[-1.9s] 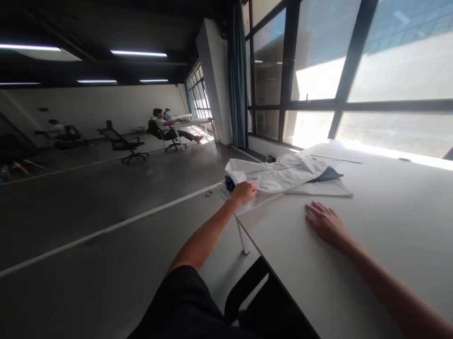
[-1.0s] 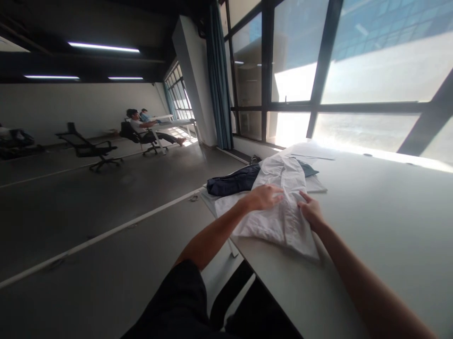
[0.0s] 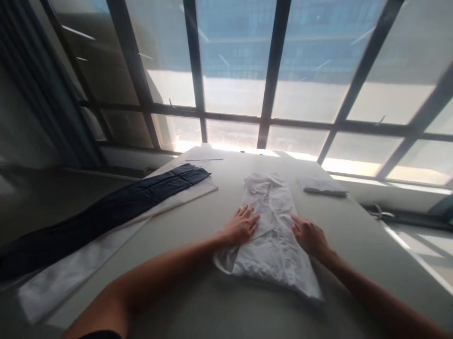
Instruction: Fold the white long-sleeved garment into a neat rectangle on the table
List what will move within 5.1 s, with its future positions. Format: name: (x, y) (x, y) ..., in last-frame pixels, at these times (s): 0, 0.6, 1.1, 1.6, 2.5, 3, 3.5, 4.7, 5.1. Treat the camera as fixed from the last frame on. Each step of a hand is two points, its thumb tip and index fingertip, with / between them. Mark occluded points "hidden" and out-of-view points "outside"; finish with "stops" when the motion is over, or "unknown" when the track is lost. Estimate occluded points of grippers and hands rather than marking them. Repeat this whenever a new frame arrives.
white long-sleeved shirt: (271, 226) (261, 226) (260, 222) (261, 222) (260, 213) (255, 212) (258, 210) (265, 203) (265, 199)
left hand: (257, 227)/(260, 216) (250, 192)/(251, 193) (262, 183)/(262, 179) (263, 180)/(261, 176) (264, 189)/(259, 183) (243, 180)/(248, 175) unknown
right hand: (294, 223)/(289, 217) (272, 204)/(271, 195) (270, 204)/(269, 195) (303, 186)/(305, 181) (292, 185)/(294, 181) (271, 191)/(267, 182) (302, 192)/(301, 195) (284, 187)/(284, 186) (277, 197)/(276, 192)

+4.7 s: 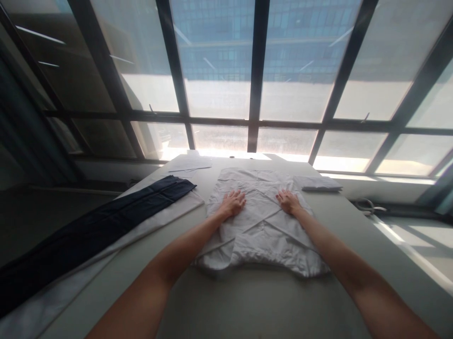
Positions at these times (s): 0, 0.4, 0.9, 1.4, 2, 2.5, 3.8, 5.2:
left hand: (245, 201)/(245, 194) (244, 203)/(248, 199) (253, 250)/(257, 236) (253, 250)/(257, 236) (253, 250)/(257, 237) (258, 261)/(262, 253) (251, 264)/(261, 244) (251, 279)/(265, 258)
right hand: (277, 195)/(278, 194) (271, 208)/(269, 202) (272, 234)/(268, 224) (272, 235)/(269, 225) (270, 242)/(272, 243) (291, 298)/(277, 285) (266, 245)/(262, 228) (270, 255)/(259, 251)

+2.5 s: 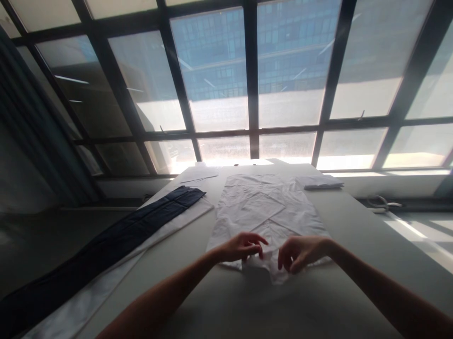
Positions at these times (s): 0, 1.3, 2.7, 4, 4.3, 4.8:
left hand: (262, 248)/(267, 245) (259, 256)/(267, 238) (259, 269)/(271, 250) (250, 239)/(254, 228) stops
right hand: (294, 277)/(283, 271) (272, 240)/(268, 225) (276, 247)/(266, 244) (284, 222)/(281, 215) (279, 198)/(278, 198) (272, 195)/(274, 195)

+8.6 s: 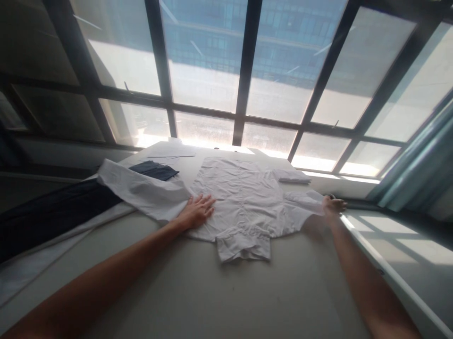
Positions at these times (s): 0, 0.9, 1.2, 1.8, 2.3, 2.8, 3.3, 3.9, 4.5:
right hand: (328, 192)/(336, 189) (277, 205)/(279, 199) (277, 205)/(279, 200) unknown

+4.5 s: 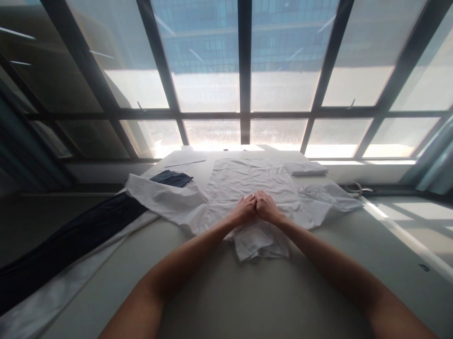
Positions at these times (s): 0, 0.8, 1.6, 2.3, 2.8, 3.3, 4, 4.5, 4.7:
left hand: (257, 209)/(263, 198) (256, 208)/(259, 197) (256, 209)/(258, 200) (256, 209)/(258, 201) (255, 210)/(257, 201) (249, 205)/(248, 194) (236, 198)/(234, 192) (245, 203)/(245, 195) (247, 205)/(248, 196)
right hand: (257, 202)/(253, 194) (257, 204)/(255, 197) (281, 195)/(282, 190) (260, 201)/(261, 194) (275, 196)/(278, 191) (275, 196)/(277, 191) (275, 196)/(277, 191) (271, 194)/(275, 191) (256, 200)/(256, 192)

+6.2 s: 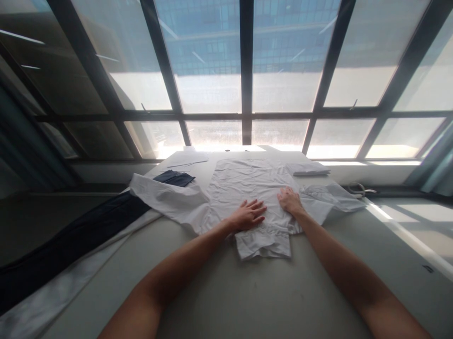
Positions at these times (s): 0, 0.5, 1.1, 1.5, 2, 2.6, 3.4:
right hand: (279, 194)/(281, 190) (272, 191)/(275, 185) (261, 199)/(262, 194) (278, 193)/(280, 189) (262, 200)/(259, 193) (279, 205)/(279, 197) (276, 202)/(272, 194)

